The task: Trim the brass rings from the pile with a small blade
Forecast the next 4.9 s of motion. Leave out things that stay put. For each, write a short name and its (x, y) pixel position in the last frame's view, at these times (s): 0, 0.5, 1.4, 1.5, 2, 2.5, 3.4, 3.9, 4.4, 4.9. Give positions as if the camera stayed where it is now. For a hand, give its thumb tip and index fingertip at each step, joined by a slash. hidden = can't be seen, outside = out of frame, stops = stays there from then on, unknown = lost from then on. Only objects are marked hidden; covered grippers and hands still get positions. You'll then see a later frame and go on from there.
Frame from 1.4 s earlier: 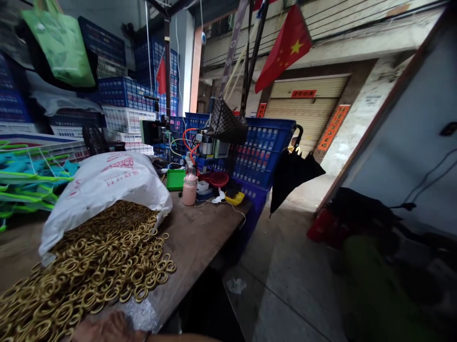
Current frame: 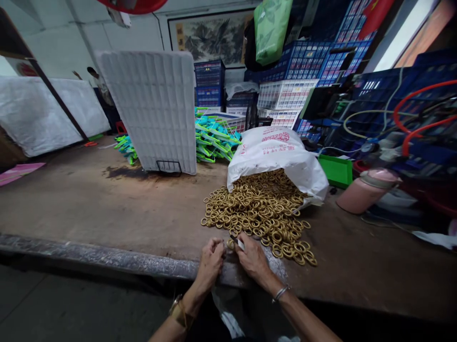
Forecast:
small blade with white-wrapped handle: (239, 243) (241, 252) (269, 253) (268, 255) (264, 249) (264, 248) (245, 261) (253, 246) (250, 253) (248, 251)
brass ring: hidden hidden (255, 249) (254, 249) (254, 255) (252, 257) (240, 256) (240, 265) stops
right hand: (239, 246)/(236, 245) (241, 252)/(235, 249) (261, 247)/(254, 244) (260, 250)/(254, 248) (256, 250)/(255, 264) (256, 252)/(252, 259) (257, 272)/(246, 264) (252, 250)/(248, 254) (237, 255)/(238, 264) (238, 259)/(239, 266)

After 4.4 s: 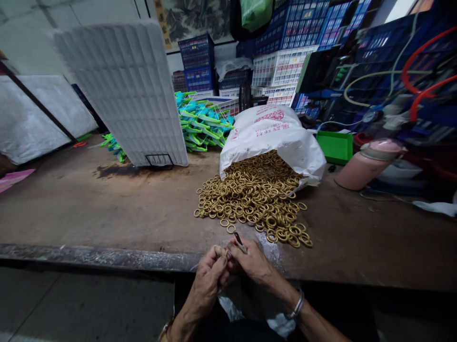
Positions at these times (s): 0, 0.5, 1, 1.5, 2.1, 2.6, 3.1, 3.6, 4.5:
small blade with white-wrapped handle: (240, 242) (239, 240) (238, 240) (241, 228) (239, 231) (244, 239) (244, 235) (239, 250) (223, 229)
handful of brass rings: hidden hidden hidden (206, 276) (211, 266) hidden hidden hidden (214, 271)
brass ring: (231, 228) (231, 228) (231, 228) (231, 228) (232, 235) (231, 245) (233, 244) (230, 242) hidden
left hand: (226, 255)/(225, 262) (226, 258)/(226, 265) (224, 260)/(225, 265) (211, 254)/(214, 261) (214, 242)/(215, 248) (233, 246)/(233, 254) (234, 245)/(234, 255) (230, 243)/(229, 251) (218, 247)/(223, 253)
right hand: (227, 245)/(229, 254) (229, 248)/(230, 256) (229, 247)/(232, 257) (239, 230)/(238, 232) (236, 233)/(236, 233) (233, 239)/(237, 246) (235, 237)/(235, 247) (245, 255)/(238, 255) (232, 233)/(227, 227)

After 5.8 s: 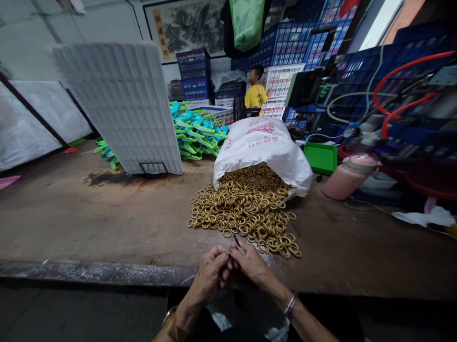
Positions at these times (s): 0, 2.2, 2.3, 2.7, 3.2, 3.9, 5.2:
small blade with white-wrapped handle: (239, 245) (253, 248) (251, 254) (251, 258) (249, 255) (240, 266) (244, 251)
brass ring: hidden (246, 251) (243, 256) (240, 262) (237, 262) (232, 261) (232, 254)
right hand: (229, 248)/(232, 255) (253, 250)/(249, 250) (246, 254)/(245, 255) (242, 254)/(243, 264) (240, 255)/(244, 263) (248, 276)/(238, 271) (235, 252)/(238, 260)

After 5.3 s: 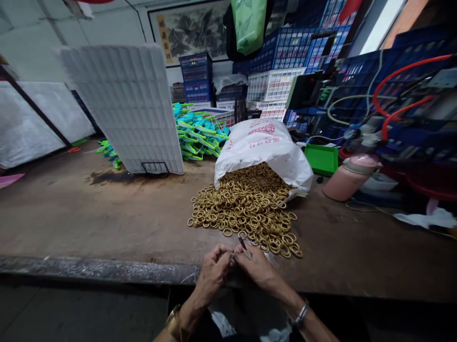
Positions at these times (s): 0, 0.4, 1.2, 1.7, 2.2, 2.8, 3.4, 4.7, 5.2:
small blade with white-wrapped handle: (244, 247) (242, 247) (236, 259) (240, 239) (237, 234) (248, 243) (248, 243) (242, 254) (244, 251)
handful of brass rings: hidden hidden hidden (217, 278) (207, 273) hidden hidden hidden hidden
left hand: (233, 251)/(231, 254) (231, 253)/(227, 260) (228, 254)/(225, 261) (222, 254)/(226, 264) (210, 252)/(212, 260) (229, 246)/(228, 248) (234, 248)/(232, 256) (231, 254)/(232, 268) (228, 255)/(228, 265)
right hand: (235, 252)/(238, 259) (233, 251)/(234, 258) (243, 269)/(233, 266) (247, 247)/(242, 240) (246, 239)/(244, 235) (238, 244)/(241, 253) (236, 245)/(239, 253) (230, 251)/(233, 260) (234, 248)/(234, 258)

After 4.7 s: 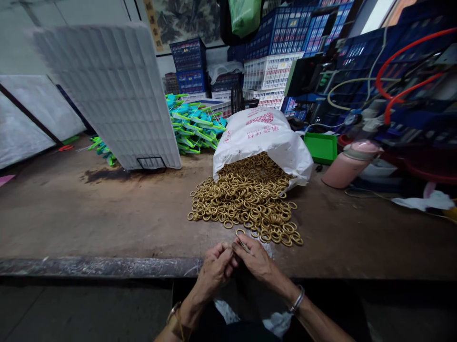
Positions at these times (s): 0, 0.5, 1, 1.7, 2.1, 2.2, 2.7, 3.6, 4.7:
small blade with white-wrapped handle: (243, 245) (246, 242) (239, 251) (241, 232) (241, 236) (243, 239) (242, 240) (239, 252) (230, 231)
handful of brass rings: hidden hidden hidden (221, 267) (217, 260) (220, 261) hidden hidden (211, 262)
brass ring: (240, 233) (240, 233) (240, 233) (239, 237) (238, 239) (236, 240) (231, 242) (231, 246) hidden
left hand: (233, 247)/(234, 260) (230, 247)/(231, 257) (230, 247)/(228, 254) (225, 244)/(228, 248) (221, 240)/(222, 245) (224, 239)/(225, 242) (233, 243)/(229, 254) (229, 244)/(227, 254) (215, 244)/(215, 248)
right hand: (232, 243)/(235, 252) (236, 240)/(236, 249) (246, 260)/(233, 254) (246, 236)/(244, 232) (248, 239)/(243, 235) (246, 241)/(241, 239) (234, 239)/(238, 247) (245, 259)/(236, 257) (238, 236)/(233, 232)

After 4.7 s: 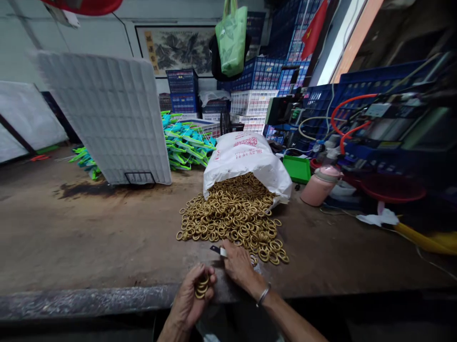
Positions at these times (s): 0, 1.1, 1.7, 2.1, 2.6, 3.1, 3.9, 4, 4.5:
small blade with white-wrapped handle: (220, 251) (232, 257) (230, 268) (227, 272) (232, 238) (235, 240) (237, 253) stops
handful of brass rings: (201, 286) hidden hidden hidden (210, 293) (210, 289) hidden hidden hidden
brass ring: hidden hidden hidden hidden hidden (235, 246) (223, 265) (222, 265) (222, 270)
left hand: (205, 265)/(206, 270) (219, 264)/(218, 278) (217, 263)/(216, 275) (218, 265)/(216, 277) (213, 269)/(216, 277) (213, 267)/(214, 272) (226, 272)/(228, 276) (224, 268)/(224, 277) (220, 269)/(221, 279)
right hand: (228, 256)/(223, 252) (222, 263)/(226, 269) (231, 271)/(227, 275) (235, 280)/(226, 275) (239, 242)/(236, 234) (240, 244)/(237, 242) (225, 260)/(227, 267) (223, 261)/(226, 267) (223, 260)/(228, 272)

